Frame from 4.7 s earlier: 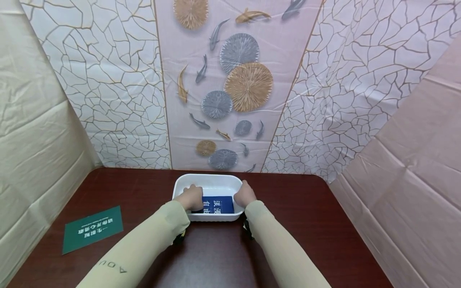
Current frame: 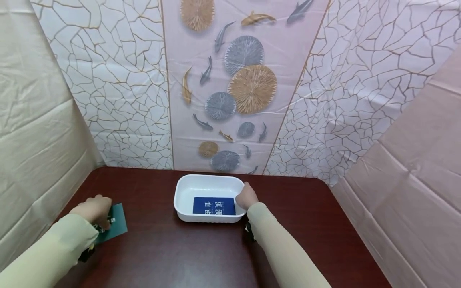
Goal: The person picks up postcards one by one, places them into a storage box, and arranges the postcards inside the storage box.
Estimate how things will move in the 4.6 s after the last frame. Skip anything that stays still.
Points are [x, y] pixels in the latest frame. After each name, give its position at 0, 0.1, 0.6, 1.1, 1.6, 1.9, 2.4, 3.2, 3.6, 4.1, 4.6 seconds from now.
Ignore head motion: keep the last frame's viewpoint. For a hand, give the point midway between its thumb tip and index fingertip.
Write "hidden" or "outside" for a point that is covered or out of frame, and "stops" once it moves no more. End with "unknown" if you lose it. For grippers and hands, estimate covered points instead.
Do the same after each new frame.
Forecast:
green postcard with white text: [102, 225] [104, 226] [112, 223] [134, 204] [174, 171] [195, 172] [205, 184] [205, 194] [211, 196] [214, 198] hidden
left hand: [117, 218] [117, 217] [121, 208] [148, 186] [175, 156] [194, 159] [207, 173] [210, 182] [210, 189] [212, 197] unknown

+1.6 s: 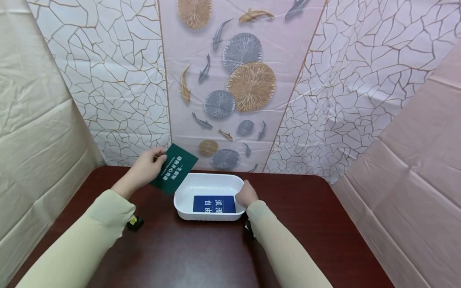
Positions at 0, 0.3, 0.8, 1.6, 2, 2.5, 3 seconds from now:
green postcard with white text: [174, 170] [194, 170] [204, 183] [205, 192] [211, 194] [214, 197] hidden
left hand: [175, 155] [193, 157] [206, 171] [210, 180] [209, 187] [212, 196] unknown

